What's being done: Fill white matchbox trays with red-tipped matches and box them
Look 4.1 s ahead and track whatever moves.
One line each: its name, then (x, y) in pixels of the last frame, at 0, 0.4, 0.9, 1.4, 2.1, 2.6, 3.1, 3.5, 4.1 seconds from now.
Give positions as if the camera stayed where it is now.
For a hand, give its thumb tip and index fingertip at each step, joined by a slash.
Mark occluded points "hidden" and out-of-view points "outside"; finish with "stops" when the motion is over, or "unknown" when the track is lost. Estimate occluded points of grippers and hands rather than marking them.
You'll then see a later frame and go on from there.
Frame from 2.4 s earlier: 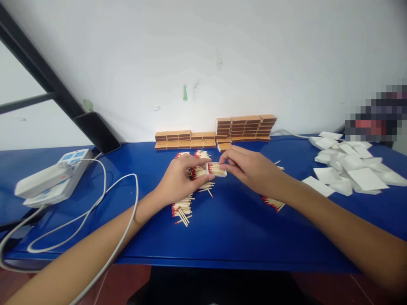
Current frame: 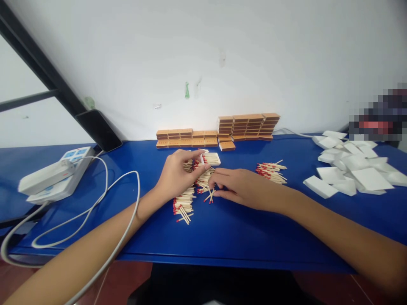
white matchbox tray: (211, 158) (211, 160) (211, 160) (211, 160) (211, 160) (218, 167) (219, 169) (217, 167) (209, 155)
small bunch of red-tipped matches: (210, 196) (211, 197) (212, 199) (211, 199) (212, 187) (218, 161) (218, 163) (217, 162) hidden
left hand: (209, 165)/(207, 153) (209, 166)/(207, 153) (209, 166)/(208, 154) (210, 167)/(208, 154) (209, 167)/(207, 153) (216, 175)/(215, 159) (217, 176)/(215, 161) (217, 174)/(214, 161) (208, 162)/(205, 151)
right hand: (215, 192)/(214, 194) (214, 193)/(215, 196) (215, 193)/(216, 198) (218, 193)/(221, 199) (223, 181)/(227, 187) (226, 160)/(227, 164) (226, 164)/(225, 166) (227, 163)/(223, 165) (219, 188)/(221, 191)

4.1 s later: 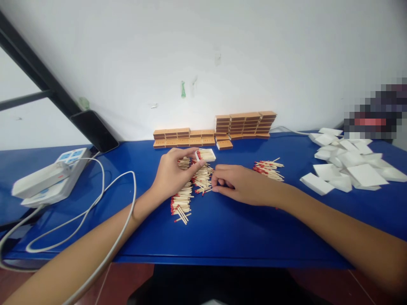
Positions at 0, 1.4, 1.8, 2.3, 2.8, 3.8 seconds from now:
white matchbox tray: (205, 155) (207, 157) (208, 158) (209, 159) (214, 164) (213, 164)
small bunch of red-tipped matches: hidden (207, 191) (211, 191) (214, 161) stops
left hand: (205, 161)/(201, 151) (205, 163)/(203, 152) (206, 165)/(204, 153) (207, 167)/(204, 151) (213, 173)/(210, 156) (213, 171)/(210, 155)
right hand: (217, 187)/(218, 190) (212, 189)/(214, 192) (215, 185)/(216, 189) (224, 159)/(226, 163) (223, 160)/(225, 164) (223, 163)/(226, 167)

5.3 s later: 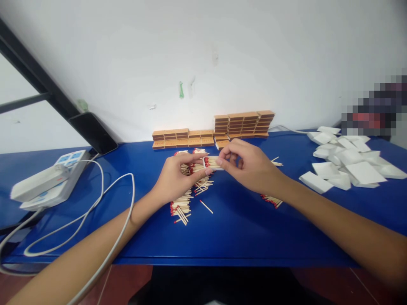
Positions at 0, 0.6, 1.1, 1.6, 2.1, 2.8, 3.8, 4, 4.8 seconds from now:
white matchbox tray: (213, 163) (204, 152) (201, 151) (197, 147) (199, 148) (199, 149) (201, 149) (199, 152) (195, 155)
orange matchbox sleeve: (223, 144) (223, 144) (223, 143) (216, 142) (216, 142) (216, 143) (214, 143) (210, 146) (200, 152)
left hand: (212, 171)/(209, 154) (202, 159)/(197, 146) (201, 159)/(195, 146) (198, 154)/(193, 144) (199, 157)/(195, 146) (198, 158)/(198, 145) (196, 159)/(204, 145) (199, 161)/(202, 136) (200, 161)/(197, 148)
right hand: (219, 160)/(222, 163) (239, 138)/(243, 143) (225, 143)/(231, 147) (220, 138)/(229, 146) (218, 137)/(225, 146) (217, 136)/(223, 146) (215, 137)/(221, 146) (213, 140)/(219, 149) (200, 158)/(191, 150)

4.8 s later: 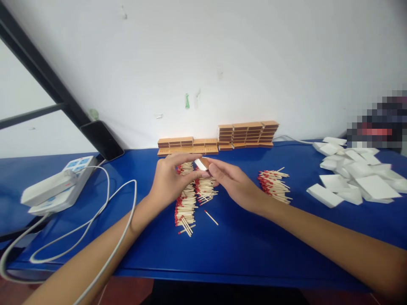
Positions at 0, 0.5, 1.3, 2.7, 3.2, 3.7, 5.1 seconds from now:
white matchbox tray: (201, 164) (206, 168) (198, 142) hidden hidden hidden hidden
orange matchbox sleeve: (207, 164) (211, 164) (202, 141) (197, 137) stops
white matchbox tray: (333, 182) (333, 182) (333, 182) (333, 182) (330, 182) (310, 167) (207, 158)
left hand: (206, 171)/(203, 158) (209, 175)/(208, 159) (194, 157)/(189, 147) (198, 164)/(201, 164) (200, 165)/(203, 165) (201, 168)/(204, 167) (205, 166)/(202, 157)
right hand: (206, 168)/(197, 159) (205, 169)/(204, 160) (210, 145)/(211, 146) (311, 155)/(328, 156) (310, 177)/(330, 177) (302, 164)/(304, 161) (213, 207)/(206, 207)

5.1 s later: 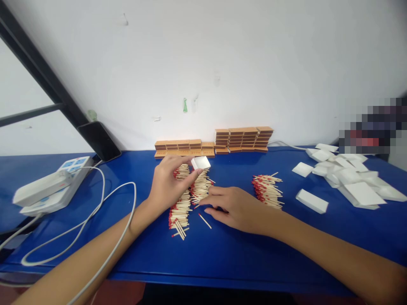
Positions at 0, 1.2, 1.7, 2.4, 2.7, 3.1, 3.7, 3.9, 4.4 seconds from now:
white matchbox tray: (201, 163) (203, 167) (203, 168) (203, 170) (204, 170) (202, 169) (215, 179) (213, 176) (212, 175)
small bunch of red-tipped matches: hidden (201, 206) (205, 209) (205, 211) (206, 211) (212, 199) (218, 179) (219, 178) (215, 181)
left hand: (200, 170)/(197, 161) (204, 174)/(201, 163) (204, 175)/(201, 164) (205, 177)/(202, 164) (206, 177)/(202, 165) (204, 176)/(201, 164) (213, 189)/(211, 172) stops
right hand: (208, 210)/(200, 211) (207, 202)/(212, 206) (211, 206)/(207, 213) (210, 211)/(214, 213) (212, 207)/(216, 210) (217, 194)/(222, 198) (222, 178)/(224, 180) (223, 178)/(223, 179) (221, 178)/(222, 182)

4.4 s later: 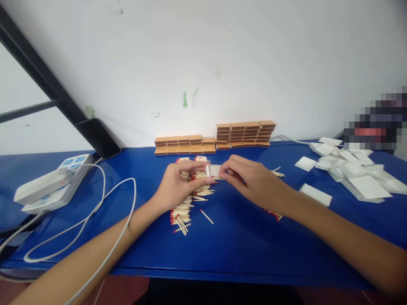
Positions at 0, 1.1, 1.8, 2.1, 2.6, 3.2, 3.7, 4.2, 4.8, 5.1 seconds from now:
white matchbox tray: (214, 170) (208, 162) (209, 163) (206, 160) (216, 172) (215, 170) (209, 161) stops
small bunch of red-tipped matches: hidden (199, 199) (197, 199) (207, 195) (217, 175) (217, 174) hidden hidden hidden hidden
left hand: (215, 182)/(212, 165) (206, 170)/(202, 158) (206, 172)/(204, 161) (204, 168)/(200, 157) (214, 182)/(211, 167) (214, 178)/(210, 163) (207, 169)/(203, 158) stops
right hand: (223, 173)/(223, 177) (206, 200)/(209, 201) (205, 198)/(207, 202) (216, 192)/(218, 197) (226, 172)/(227, 176) (225, 172)/(228, 175) (222, 177)/(222, 180) (213, 196)/(215, 200) (211, 195)/(210, 199) (211, 195)/(208, 198)

